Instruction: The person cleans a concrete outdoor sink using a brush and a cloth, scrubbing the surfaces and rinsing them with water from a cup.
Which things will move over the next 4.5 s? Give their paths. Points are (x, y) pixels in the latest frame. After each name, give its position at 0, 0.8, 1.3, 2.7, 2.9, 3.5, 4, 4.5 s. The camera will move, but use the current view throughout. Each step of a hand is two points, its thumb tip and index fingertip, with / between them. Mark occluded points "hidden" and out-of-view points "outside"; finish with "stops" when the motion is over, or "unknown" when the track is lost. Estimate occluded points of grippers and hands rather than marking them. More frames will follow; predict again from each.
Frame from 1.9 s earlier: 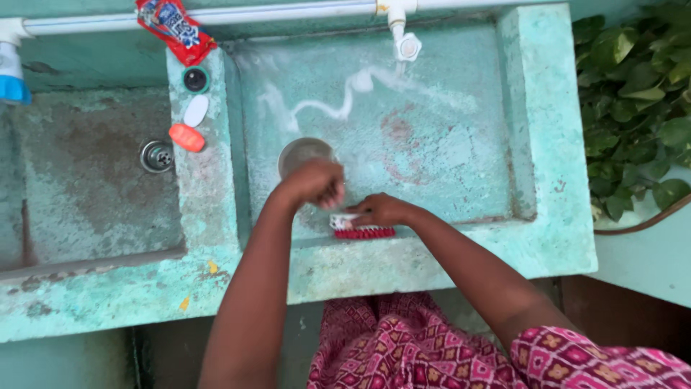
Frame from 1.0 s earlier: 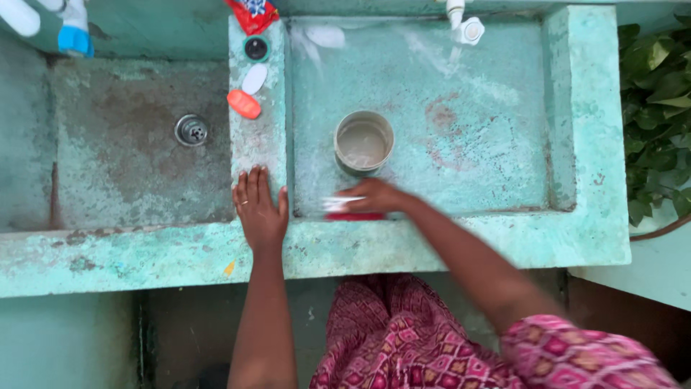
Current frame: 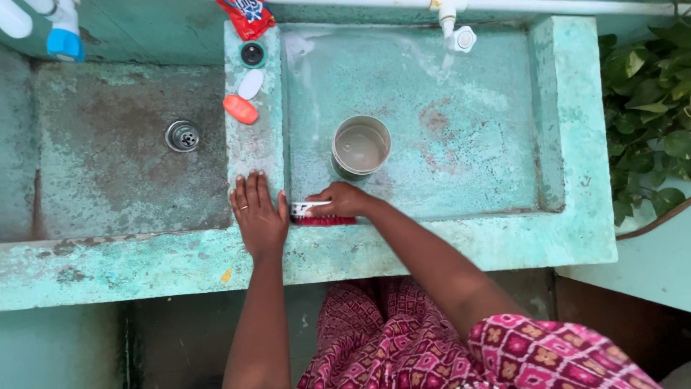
white scrub brush with red bristles: (322, 213) (394, 210) (358, 210) (408, 213) (402, 213) (431, 207) (481, 206) (484, 204)
left hand: (281, 192)/(259, 173) (281, 192)/(260, 174) (281, 192)/(260, 172) (368, 136)/(365, 143) (407, 166)/(403, 177) (384, 166)/(365, 165) (379, 161)/(366, 162) (377, 160)/(366, 163)
right hand: (319, 214)/(319, 206) (380, 216)/(374, 196) (346, 218)/(337, 197) (407, 216)/(398, 201) (395, 216)/(390, 203) (423, 211)/(412, 196) (467, 214)/(454, 202) (466, 212)/(455, 195)

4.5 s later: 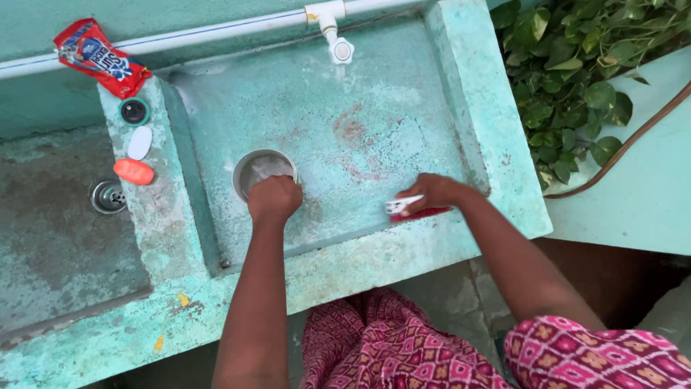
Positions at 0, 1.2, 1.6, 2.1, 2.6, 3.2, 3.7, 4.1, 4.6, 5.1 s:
white scrub brush with red bristles: (415, 206) (417, 203) (390, 205) (445, 191) (430, 195) (442, 198) (391, 215) (329, 234) (367, 221) (478, 186)
green plastic cup: (266, 177) (265, 177) (265, 177) (268, 164) (311, 165) (323, 172) stops
left hand: (296, 188)/(288, 192) (272, 163)/(273, 172) (318, 163)/(327, 171) (298, 180)/(279, 164) (330, 190)/(329, 172) (245, 261)/(214, 263) (253, 271)/(225, 271) (258, 271)/(230, 271) (328, 249)/(307, 240) (340, 245)/(325, 241)
right hand: (396, 219)/(387, 202) (397, 217)/(393, 198) (376, 217)/(371, 197) (436, 206)/(433, 185) (422, 209)/(407, 192) (432, 207)/(415, 195) (384, 218)/(369, 210) (330, 238)/(315, 224) (370, 229)/(361, 211) (479, 197)/(471, 182)

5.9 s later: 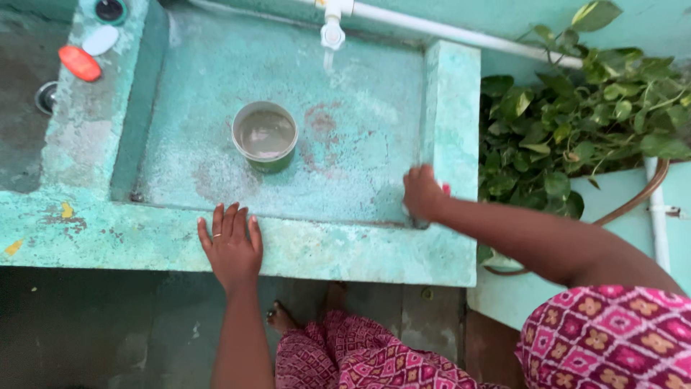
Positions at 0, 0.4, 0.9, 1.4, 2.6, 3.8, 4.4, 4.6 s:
white scrub brush with red bristles: (428, 197) (404, 167) (404, 164) (405, 164) (406, 174) (408, 194) (405, 182) (410, 141)
left hand: (250, 219)/(244, 211) (251, 217)/(244, 209) (269, 140)/(271, 135) (392, 153)/(397, 155) (411, 176)/(391, 155) (404, 175)/(387, 164) (404, 175)/(388, 155) (408, 137)/(393, 118)
right hand: (421, 196)/(421, 189) (394, 182)/(404, 156) (400, 189)/(401, 160) (393, 185)/(399, 163) (441, 181)/(458, 165) (447, 177)/(465, 161) stops

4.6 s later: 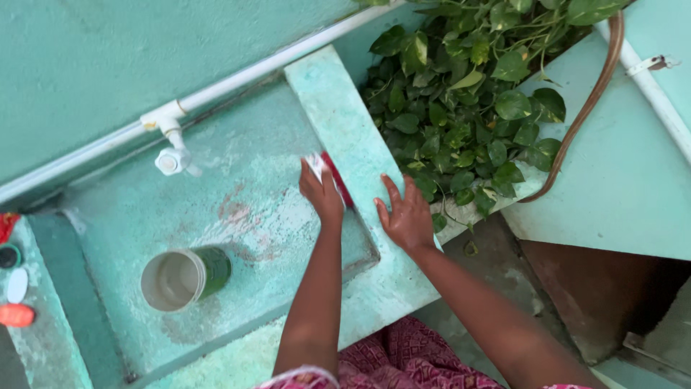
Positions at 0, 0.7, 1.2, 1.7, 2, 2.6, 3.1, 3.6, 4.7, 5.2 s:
white scrub brush with red bristles: (328, 179) (321, 157) (304, 126) (289, 99) (303, 130) (308, 135) (311, 167) (305, 172) (292, 157) (326, 171)
left hand: (328, 171)/(304, 162) (322, 155)/(299, 143) (308, 124)/(285, 114) (284, 90)/(264, 84) (297, 119)/(281, 108) (308, 132)/(288, 121) (322, 157)/(291, 141) (168, 264)/(171, 259) (319, 170)/(291, 142) (330, 176)/(305, 157)

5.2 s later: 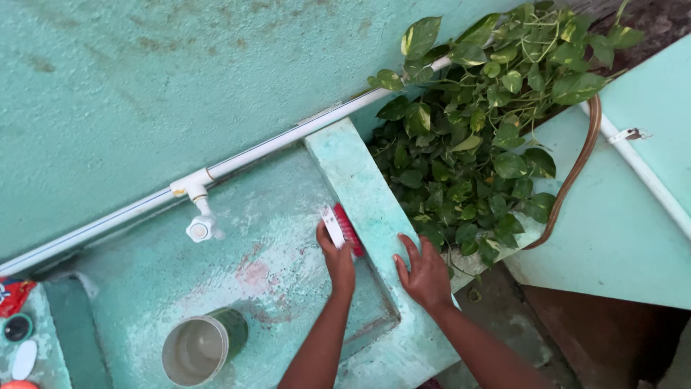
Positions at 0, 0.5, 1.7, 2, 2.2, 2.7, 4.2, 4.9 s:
white scrub brush with red bristles: (341, 229) (314, 180) (331, 212) (304, 162) (331, 219) (322, 200) (301, 173) (301, 158)
left hand: (346, 235)/(321, 217) (312, 182)/(296, 172) (329, 210)/(309, 198) (304, 163)/(286, 153) (329, 215)/(309, 203) (321, 200)/(302, 188) (301, 173)/(281, 163) (304, 158)/(281, 150)

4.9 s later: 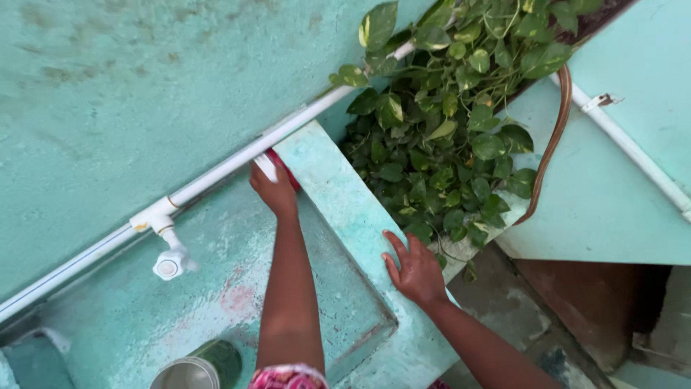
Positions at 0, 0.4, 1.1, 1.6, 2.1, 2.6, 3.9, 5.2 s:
white scrub brush with red bristles: (276, 169) (300, 207) (273, 236) (260, 241) (254, 208) (228, 213) (267, 193) (263, 165)
left hand: (280, 169)/(254, 163) (320, 219)/(290, 199) (279, 282)/(252, 275) (285, 284)/(256, 276) stops
right hand: (385, 257)/(388, 232) (388, 253)/(390, 229) (344, 258)/(339, 242) (268, 253)/(276, 217) (260, 225)/(242, 199) (228, 223)/(226, 202) (257, 188)/(271, 172) (250, 178)/(266, 150)

